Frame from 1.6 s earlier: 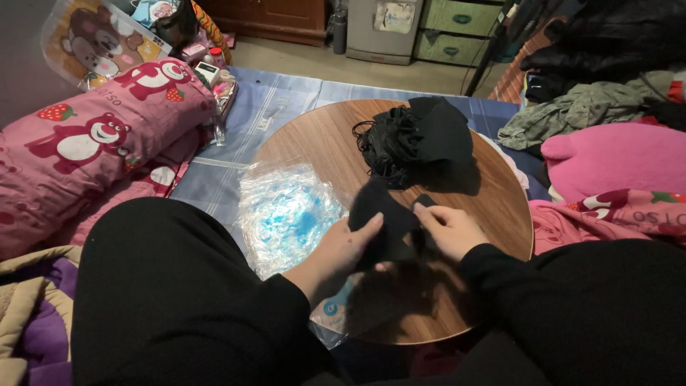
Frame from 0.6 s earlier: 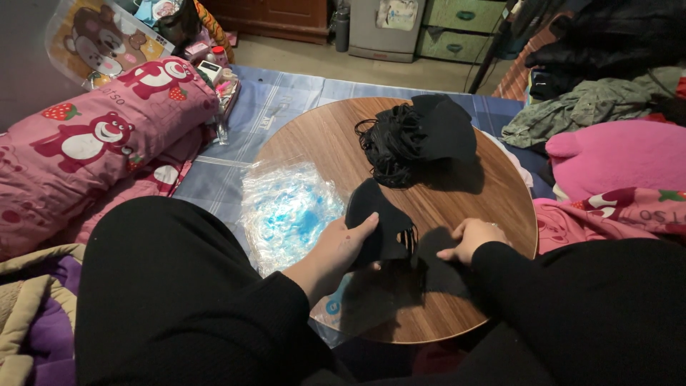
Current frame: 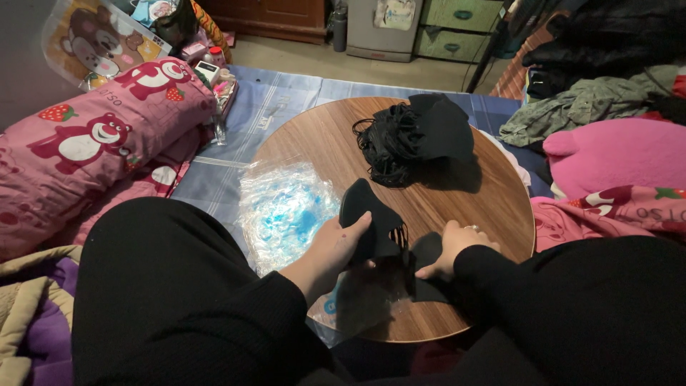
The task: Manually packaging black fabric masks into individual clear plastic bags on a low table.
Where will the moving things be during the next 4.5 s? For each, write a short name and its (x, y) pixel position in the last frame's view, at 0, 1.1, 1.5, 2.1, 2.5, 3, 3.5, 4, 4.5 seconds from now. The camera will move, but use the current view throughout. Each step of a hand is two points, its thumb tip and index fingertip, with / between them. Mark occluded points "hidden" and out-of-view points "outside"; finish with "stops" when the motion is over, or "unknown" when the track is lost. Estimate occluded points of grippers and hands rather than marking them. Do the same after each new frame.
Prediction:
small stack of black masks: (371, 222) (371, 222) (373, 227) (392, 233) (391, 231) (384, 236) stops
black fabric mask: (431, 268) (466, 205) (403, 241) (399, 233) hidden hidden hidden hidden hidden
left hand: (376, 208)/(368, 226) (376, 217)/(368, 232) (401, 223)/(393, 237) (397, 204)/(392, 232) (398, 225)/(385, 238) (393, 226)/(383, 241) stops
right hand: (418, 274)/(453, 238) (465, 175)/(452, 159) (404, 221)/(411, 215) (398, 217)/(406, 216) (402, 208)/(409, 207) (464, 180)/(480, 172) (474, 153)/(478, 158) (473, 148)/(477, 140) (452, 145)/(457, 138)

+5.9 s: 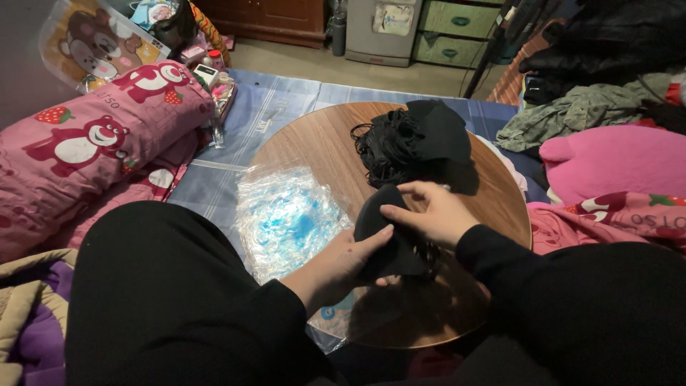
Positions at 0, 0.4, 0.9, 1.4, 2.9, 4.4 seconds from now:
small stack of black masks: (388, 236) (411, 227) (429, 211) (412, 236) (404, 246) (406, 217)
clear plastic bag: (349, 307) (349, 307) (363, 293) (346, 272) (362, 219) (368, 202)
left hand: (396, 226)/(392, 239) (379, 235)/(370, 252) (355, 276)/(342, 253) (339, 268)/(319, 251) (319, 183)/(337, 185) (349, 190)/(355, 194)
right hand: (384, 213)/(396, 194) (409, 209)/(416, 211) (436, 191)/(443, 196) (408, 215)/(415, 220) (401, 221)/(404, 214) (414, 201)/(419, 195)

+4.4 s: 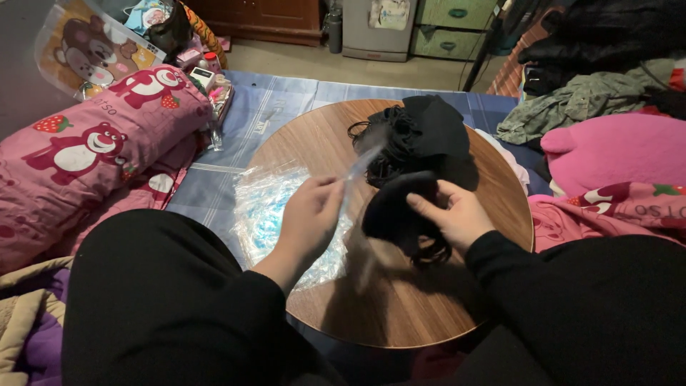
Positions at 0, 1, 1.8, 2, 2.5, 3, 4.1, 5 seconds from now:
small stack of black masks: (403, 212) (389, 256) (393, 259) (397, 257) (407, 234) (405, 232) (379, 224) (385, 237)
clear plastic bag: (357, 198) (360, 210) (367, 222) (367, 222) (366, 215) (367, 214) (389, 225) (406, 241)
left hand: (344, 187)/(351, 191) (371, 220)/(380, 219) (374, 217)/(386, 204) (379, 220)/(391, 211) (381, 218)/(393, 207) (387, 225)/(398, 214) (427, 267)/(441, 261) (366, 211)/(358, 228)
right hand: (410, 196)/(416, 191) (383, 256)/(372, 212) (389, 235)/(385, 234) (397, 227)/(395, 231) (414, 207)/(413, 220) (409, 210)/(406, 220) (402, 234)/(405, 227) (405, 234)/(404, 219)

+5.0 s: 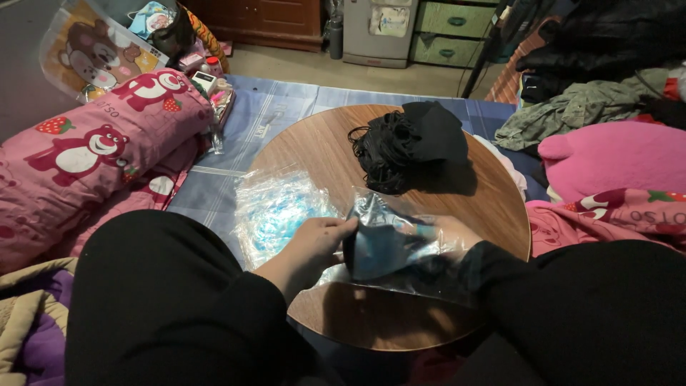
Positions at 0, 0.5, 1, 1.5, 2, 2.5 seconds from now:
small stack of black masks: (384, 242) (379, 241) (366, 201) (388, 204) (385, 236) (378, 211)
clear plastic bag: (405, 247) (397, 243) (382, 185) (403, 179) (388, 212) (379, 200)
left hand: (365, 216)/(357, 233) (380, 223)/(369, 231) (349, 191)/(344, 191) (360, 184)/(362, 196) (389, 217)/(377, 215) (370, 195)/(353, 201)
right hand: (404, 239)/(402, 224) (405, 227)/(403, 230) (437, 224)/(423, 220) (413, 204)/(406, 208) (402, 214)/(404, 209) (409, 201)/(395, 211)

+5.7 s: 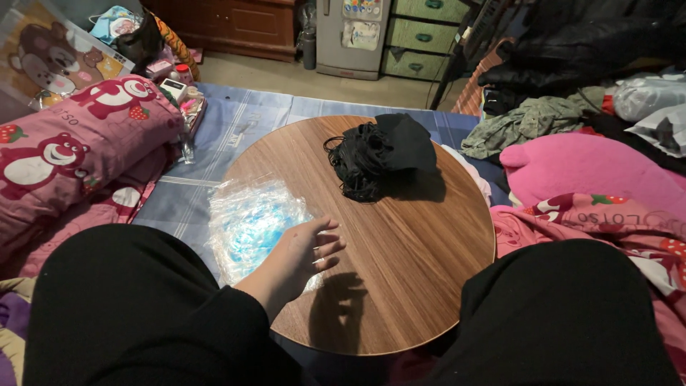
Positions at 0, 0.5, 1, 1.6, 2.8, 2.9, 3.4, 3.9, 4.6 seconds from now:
large pile of black masks: (383, 153) (383, 153) (383, 153) (383, 153) (360, 145) (358, 145) (365, 148) (373, 163) (388, 223)
left hand: (331, 213)/(337, 224) (335, 218)/(339, 228) (336, 226)/(342, 234) (336, 240)/(337, 248) (344, 253)/(343, 263) (344, 252)/(344, 263) (346, 250)/(343, 264) (340, 248)/(338, 259) (335, 252)/(344, 263)

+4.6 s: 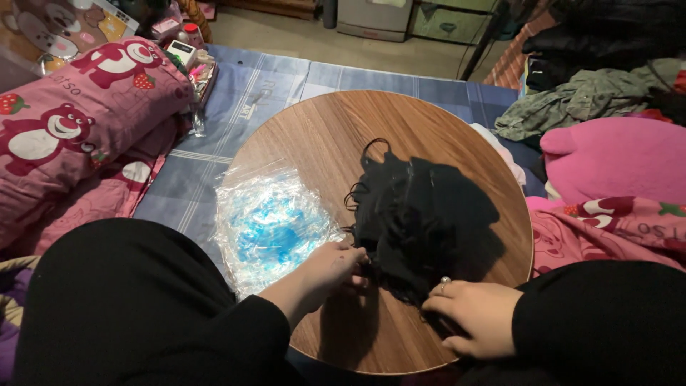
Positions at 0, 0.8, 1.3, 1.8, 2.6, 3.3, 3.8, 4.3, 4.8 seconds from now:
black fabric mask: hidden (452, 194) (455, 190) (451, 187) (402, 258) (383, 253) (381, 251) (378, 244) (380, 253)
black fabric mask: hidden hidden hidden hidden hidden (440, 189) (433, 187) (422, 197) (399, 243)
left hand: (361, 253)/(370, 265) (368, 254)/(363, 263) (368, 254)/(359, 262) (363, 251)/(356, 259) (395, 227)/(414, 235) (388, 223)/(395, 237) (387, 219)/(389, 231) (378, 215)/(381, 222) (349, 178)/(386, 218)
right hand: (451, 341)/(428, 306) (470, 196)/(498, 201) (483, 189)/(503, 180) (487, 167)/(499, 169) (391, 205)/(390, 212) (434, 198)/(465, 191) (453, 182)/(473, 175) (432, 162)/(433, 161) (392, 208)/(402, 205)

